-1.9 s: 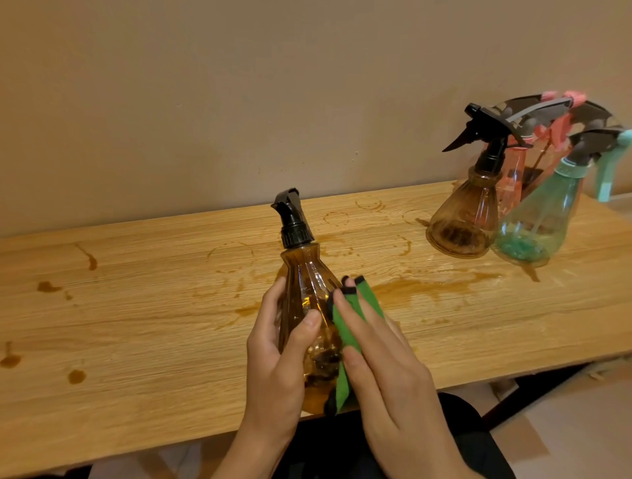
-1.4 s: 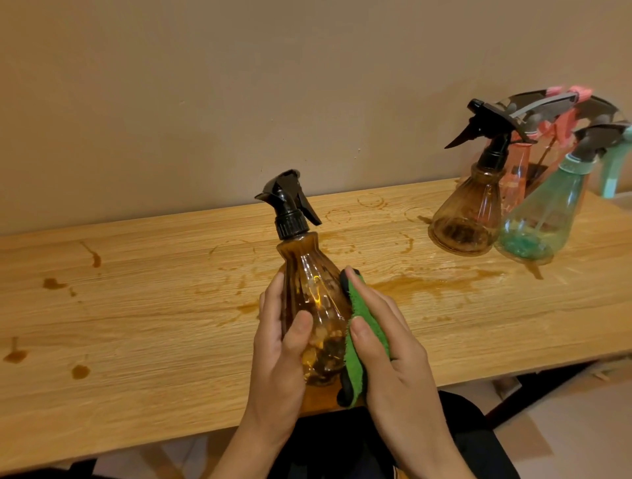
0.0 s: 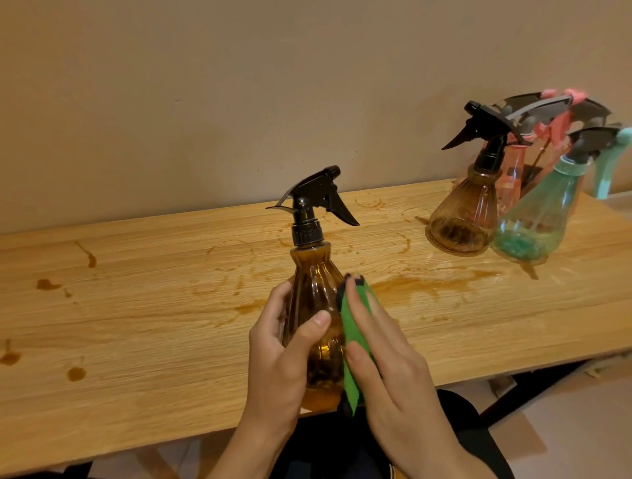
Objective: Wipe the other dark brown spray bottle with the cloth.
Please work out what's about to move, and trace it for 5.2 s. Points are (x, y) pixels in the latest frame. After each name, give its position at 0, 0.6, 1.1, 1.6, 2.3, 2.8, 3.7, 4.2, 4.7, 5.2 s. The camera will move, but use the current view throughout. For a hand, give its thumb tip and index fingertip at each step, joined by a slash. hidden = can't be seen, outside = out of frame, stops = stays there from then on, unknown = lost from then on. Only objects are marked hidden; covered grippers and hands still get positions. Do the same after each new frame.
dark brown spray bottle: (316, 298) (318, 294) (321, 293) (319, 290) (316, 289) (331, 293) (326, 284) (341, 284) (330, 279) (356, 273)
green cloth: (353, 336) (357, 342) (359, 338) (354, 333) (350, 329) (358, 331) (356, 325) (373, 319) (364, 330) (409, 326)
left hand: (332, 314)/(324, 277) (333, 313)/(307, 259) (335, 308)/(303, 246) (340, 309)/(303, 248) (340, 313)/(301, 250) (333, 310)/(312, 258) (344, 290)/(340, 263) (351, 292)/(349, 265) (337, 292)/(333, 259) (351, 288)/(339, 290)
right hand: (343, 338)/(349, 275) (349, 351)/(351, 288) (357, 331)/(364, 279) (344, 335)/(343, 278) (349, 297)/(339, 252) (356, 315)/(366, 256) (358, 306)/(347, 250) (369, 300)/(352, 248) (361, 344)/(350, 283) (413, 306)/(386, 257)

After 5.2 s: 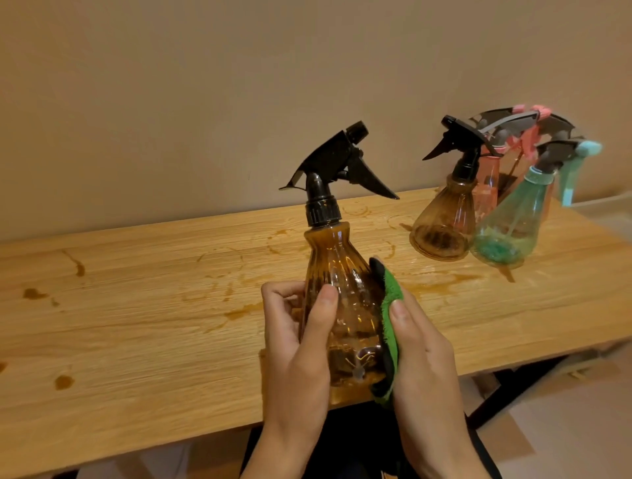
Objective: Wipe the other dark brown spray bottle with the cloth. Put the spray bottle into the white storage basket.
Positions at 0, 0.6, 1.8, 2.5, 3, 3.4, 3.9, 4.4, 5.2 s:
dark brown spray bottle: (339, 277) (325, 281) (330, 275) (313, 289) (320, 291) (332, 279) (368, 276) (366, 277) (390, 273)
green cloth: (388, 326) (363, 325) (376, 326) (344, 334) (347, 326) (417, 328) (452, 309) (478, 322) (478, 322)
left hand: (333, 291)/(323, 293) (350, 293)/(318, 253) (348, 297)/(317, 245) (340, 311)/(304, 258) (334, 314)/(309, 259) (345, 299)/(309, 242) (381, 302)/(349, 241) (387, 302)/(344, 238) (406, 278)/(367, 223)
right hand: (391, 306)/(367, 261) (359, 296)/(350, 257) (381, 304)/(363, 266) (346, 318)/(337, 278) (346, 302)/(339, 256) (423, 302)/(402, 276) (437, 306)/(429, 284) (408, 284)/(400, 242) (497, 238)/(538, 212)

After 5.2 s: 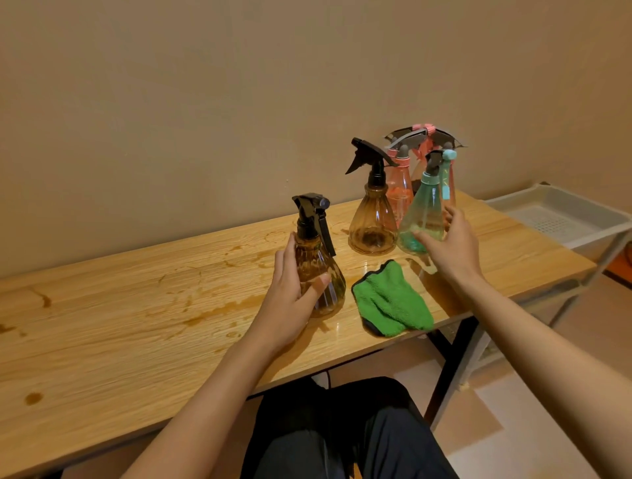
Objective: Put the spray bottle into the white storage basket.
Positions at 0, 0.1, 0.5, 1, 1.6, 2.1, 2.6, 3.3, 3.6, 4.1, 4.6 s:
dark brown spray bottle: (317, 267) (319, 263) (320, 258) (318, 257) (319, 255) (321, 253) (332, 250) (405, 145) (543, 102) outside (560, 130)
teal spray bottle: (425, 212) (425, 212) (423, 222) (431, 228) (432, 231) (428, 234) (424, 233) (494, 168) outside outside (613, 141)
left hand: (329, 269)/(296, 229) (331, 266)/(300, 227) (344, 264)/(306, 236) (339, 270)/(304, 242) (339, 271)/(303, 245) (335, 290)/(327, 231) (354, 272)/(331, 241) (442, 157)/(404, 131) (610, 97)/(526, 92) outside (592, 137)/(557, 121)
right hand: (410, 231)/(440, 207) (405, 228)/(438, 202) (403, 230)/(439, 208) (406, 236)/(445, 222) (416, 250)/(448, 207) (416, 262)/(423, 222) (409, 260)/(424, 227) (465, 189)/(502, 164) (601, 149)/outside outside (600, 156)/(614, 146)

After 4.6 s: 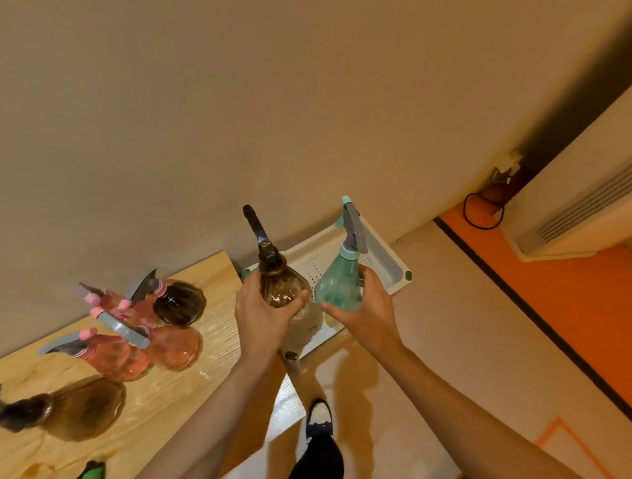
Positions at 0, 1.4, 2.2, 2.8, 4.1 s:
teal spray bottle: (342, 277) (307, 260) stops
left hand: (309, 291)/(277, 267) (296, 279)/(273, 272) (293, 277)/(259, 271) (299, 284)/(259, 281) (191, 332)/(147, 346)
right hand: (319, 306)/(349, 272) (303, 274)/(309, 252) (296, 276)/(306, 249) (309, 279)/(326, 237) (181, 320)/(173, 275)

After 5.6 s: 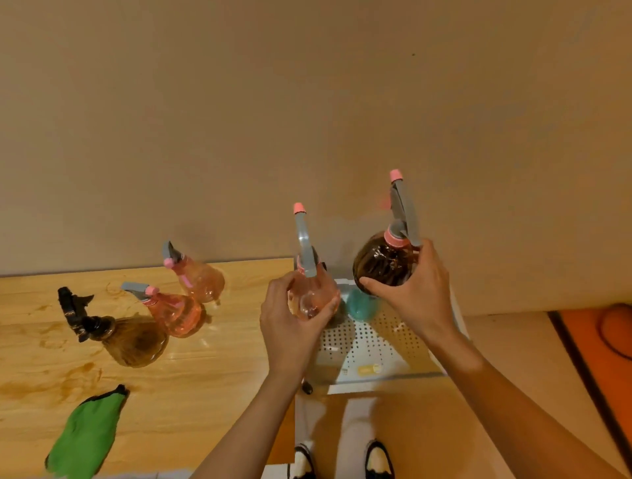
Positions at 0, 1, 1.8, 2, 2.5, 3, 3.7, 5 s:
pink spray bottle: (313, 286) (402, 305) (396, 302) (396, 301) (398, 299) stops
pink spray bottle with dark liquid: (386, 257) (444, 307) (430, 297) stops
left hand: (339, 297)/(302, 273) (419, 314)/(392, 295) (409, 308)/(383, 293) (409, 307)/(383, 291) (422, 311)/(385, 291) (425, 312)/(382, 291) (422, 343)/(380, 306) (183, 315)/(132, 305)
right hand: (360, 281)/(400, 242) (427, 315)/(457, 296) (418, 303)/(438, 287) (416, 307)/(437, 286) (416, 308)/(437, 284) (412, 310)/(437, 280) (443, 332)/(474, 289) (197, 297)/(200, 252)

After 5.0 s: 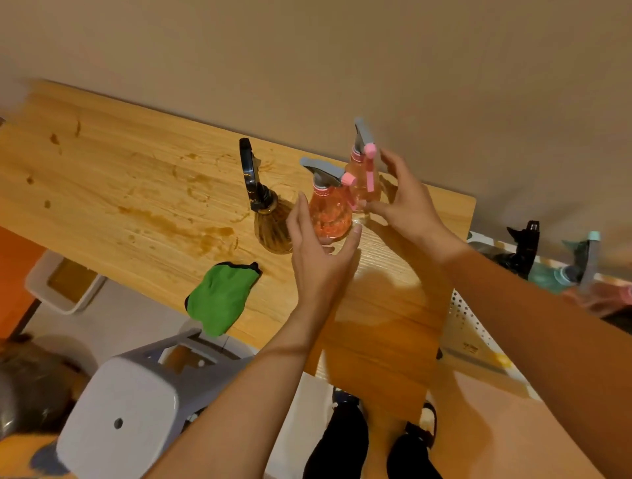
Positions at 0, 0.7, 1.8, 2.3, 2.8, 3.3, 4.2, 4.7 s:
pink spray bottle: (329, 209) (335, 225) (333, 230) (334, 231) (396, 246) (551, 325) (488, 319) (476, 316)
pink spray bottle: (362, 183) (399, 211) (395, 233) (395, 236) (468, 246) (601, 353) (519, 331) (503, 328)
left hand: (358, 222)/(300, 188) (350, 236)/(318, 216) (358, 246)/(324, 215) (356, 244)/(328, 213) (431, 269)/(391, 227) (610, 365)/(551, 302) (519, 342)/(478, 312) (500, 333)/(465, 311)
right hand: (359, 205)/(379, 151) (380, 220)/(403, 191) (382, 240)/(423, 229) (379, 258)/(407, 216) (442, 268)/(497, 227) (599, 378)/outside (505, 348)/(548, 332) (492, 343)/(535, 327)

